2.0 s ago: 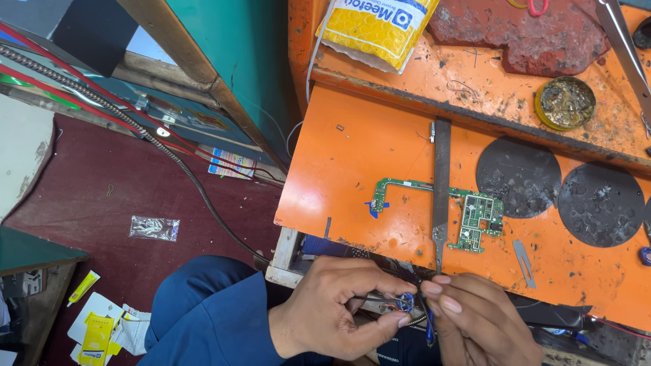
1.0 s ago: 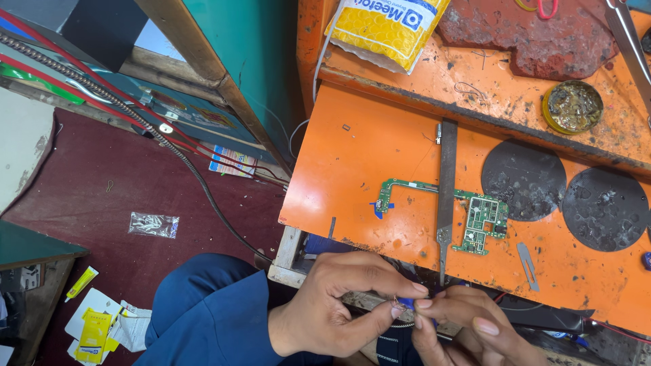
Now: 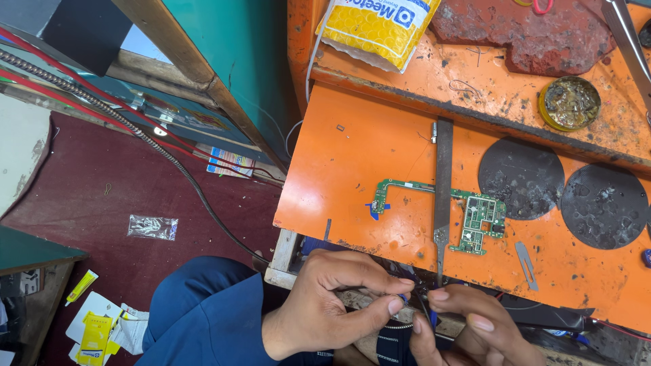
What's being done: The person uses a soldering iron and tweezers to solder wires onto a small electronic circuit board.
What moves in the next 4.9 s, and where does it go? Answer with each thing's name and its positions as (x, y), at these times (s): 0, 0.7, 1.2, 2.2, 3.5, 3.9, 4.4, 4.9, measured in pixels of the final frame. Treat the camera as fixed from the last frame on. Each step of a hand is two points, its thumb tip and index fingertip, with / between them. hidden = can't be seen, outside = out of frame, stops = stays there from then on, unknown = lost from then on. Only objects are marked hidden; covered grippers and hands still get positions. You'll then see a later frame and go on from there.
small blue earbud part with thin wires: (403, 298) (406, 299) (404, 297) hidden (422, 314) (414, 315) (419, 308) (420, 311)
left hand: (394, 305)/(404, 290) (396, 308)/(409, 290) (394, 303)/(402, 290) (395, 306)/(402, 292) (407, 326)/(428, 326) (417, 332)/(422, 320) (407, 315)/(408, 299) (411, 312)/(410, 297)
right hand: (417, 318)/(477, 301) (409, 307)/(424, 304) (409, 309)/(428, 302) (412, 305)/(416, 295) (429, 323)/(427, 324) (425, 326)/(422, 338) (419, 326)/(443, 324) (412, 314)/(426, 303)

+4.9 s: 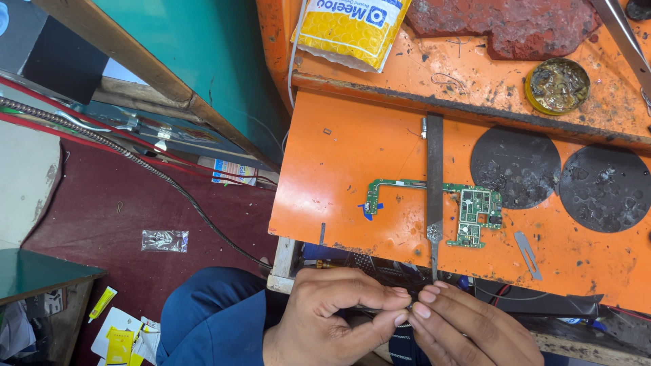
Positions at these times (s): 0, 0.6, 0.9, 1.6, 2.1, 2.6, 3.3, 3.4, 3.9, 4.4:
small blue earbud part with thin wires: (414, 315) (415, 319) (422, 324) (413, 316) (409, 312) (409, 311) (406, 294) (404, 290) (390, 302) (391, 293)
left hand: (401, 317)/(399, 302) (409, 334)/(407, 313) (407, 345)/(417, 334) (402, 333)/(405, 309) (399, 321)/(401, 307) (403, 327)/(405, 306) (399, 310)/(394, 295) (397, 307)/(394, 289) (380, 318)/(373, 304) (378, 347)/(370, 337)
right hand: (407, 318)/(419, 307) (413, 310)/(432, 307) (432, 330)/(428, 330) (431, 318)/(448, 306) (423, 329)/(468, 303) (418, 323)/(462, 298) (473, 317)/(523, 295) (469, 320)/(519, 296) (496, 328)/(542, 313) (508, 322)/(547, 307)

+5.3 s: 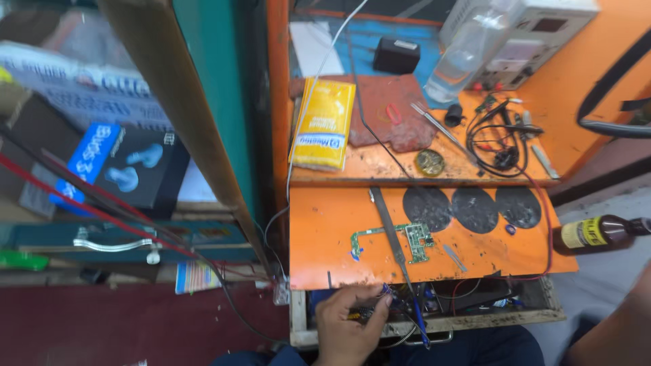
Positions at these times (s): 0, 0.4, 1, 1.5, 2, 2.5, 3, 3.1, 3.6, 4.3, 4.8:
small blue earbud part with thin wires: (387, 291) (368, 306) (387, 300) (383, 297) (382, 289) (387, 286) (387, 285) (387, 286) (388, 284) stops
yellow-handled soldering iron: hidden (493, 289) (548, 320) (499, 338) (466, 347) (460, 343) (461, 347) (460, 347) (464, 348) (463, 349) (480, 356)
left hand: (385, 301)/(377, 290) (365, 316)/(355, 308) (385, 313)/(372, 303) (385, 308)/(368, 304) (386, 299)/(369, 303) (392, 298)/(374, 302) (392, 295)/(374, 299) (391, 295)/(374, 297) (389, 294)/(377, 291) (394, 293)/(383, 295) (396, 297)/(388, 296)
right hand: (566, 328)/(580, 313) (505, 308)/(524, 308) (597, 317)/(551, 295) (540, 339)/(514, 318) (502, 344)/(503, 336) (499, 340)/(496, 334) (503, 343)/(491, 337) (503, 344)/(491, 339) (492, 345)/(489, 338) (503, 347)/(493, 341) (528, 336)/(506, 340)

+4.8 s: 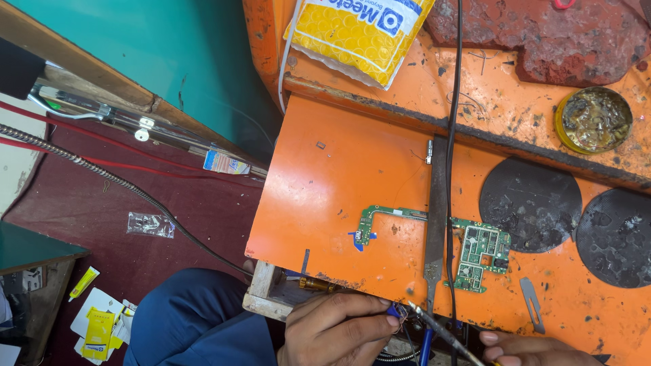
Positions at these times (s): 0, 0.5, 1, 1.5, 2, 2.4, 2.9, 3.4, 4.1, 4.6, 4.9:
left hand: (398, 326)/(389, 327) (395, 328)/(389, 326) (392, 327)/(387, 325) (395, 325)/(382, 326) (398, 336)/(373, 328) (395, 335)/(372, 331) stops
right hand: (530, 346)/(507, 347) (501, 340)/(493, 338) (509, 341)/(499, 342) outside/(502, 352) outside outside outside outside (517, 355)/(516, 343) outside/(506, 365) outside/(505, 352)

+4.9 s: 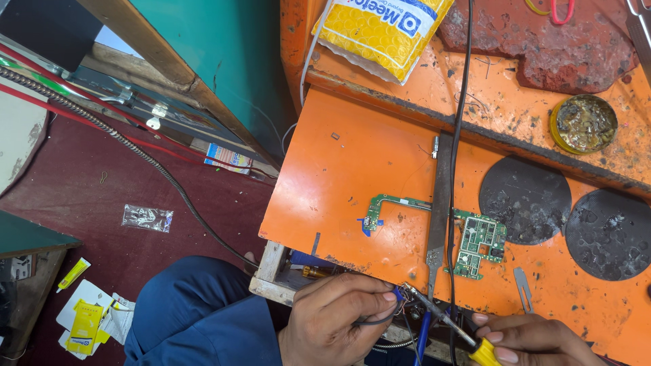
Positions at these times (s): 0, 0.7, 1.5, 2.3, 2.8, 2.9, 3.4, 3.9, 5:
small blue earbud part with thin wires: (398, 295) (397, 294) (398, 295) (398, 295) (399, 296) (398, 296) (398, 296) (402, 304) (413, 342)
yellow-handled soldering iron: (480, 350) (474, 352) (475, 353) (475, 353) (478, 354) (477, 354) (476, 353) (494, 357) (468, 340)
left hand: (396, 304)/(381, 304) (395, 303)/(383, 303) (395, 305)/(383, 303) (396, 307)/(383, 305) (395, 307)/(383, 304) (395, 307)/(384, 305) (395, 308)/(382, 306) (398, 314)/(383, 312) (404, 356)/(399, 338)
right hand: (508, 355)/(494, 339) (494, 349)/(503, 341) (494, 360)/(495, 357) (499, 360)/(495, 354) (499, 353)/(500, 343) (500, 358)/(496, 350) (501, 359)/(498, 344) (518, 351)/(495, 344) (419, 342)/(450, 346)

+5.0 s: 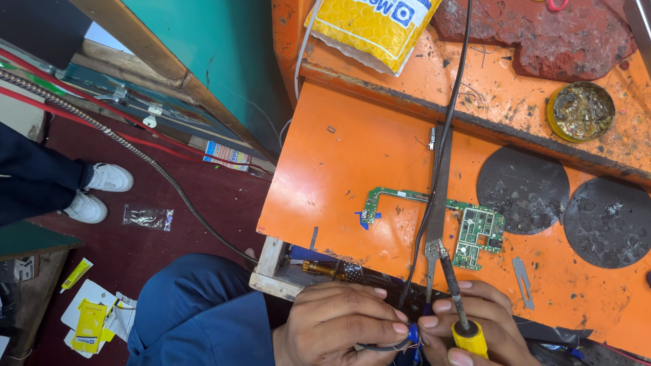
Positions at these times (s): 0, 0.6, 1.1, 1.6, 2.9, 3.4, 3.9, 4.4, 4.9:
small blue earbud part with thin wires: (412, 333) (415, 333) (406, 320) (399, 316) hidden (366, 292) (367, 278) stops
yellow-handled soldering iron: (467, 330) (467, 327) (480, 329) (472, 326) hidden (463, 310) (480, 334) (463, 340) (461, 335)
left hand: (403, 347)/(398, 329) (407, 352)/(402, 331) (394, 335)/(386, 318) (384, 317)/(379, 311) outside/(435, 347) (369, 301)/(349, 290) (372, 288)/(347, 284) (369, 290)/(352, 286) (368, 292)/(350, 286)
right hand: (419, 334)/(449, 336) (420, 331)/(454, 338) (424, 329)/(466, 337) (414, 321)/(455, 335) (421, 318)/(440, 321) (415, 313)/(441, 318) (474, 322)/(469, 319) (484, 322)/(478, 327) (482, 321)/(477, 326)

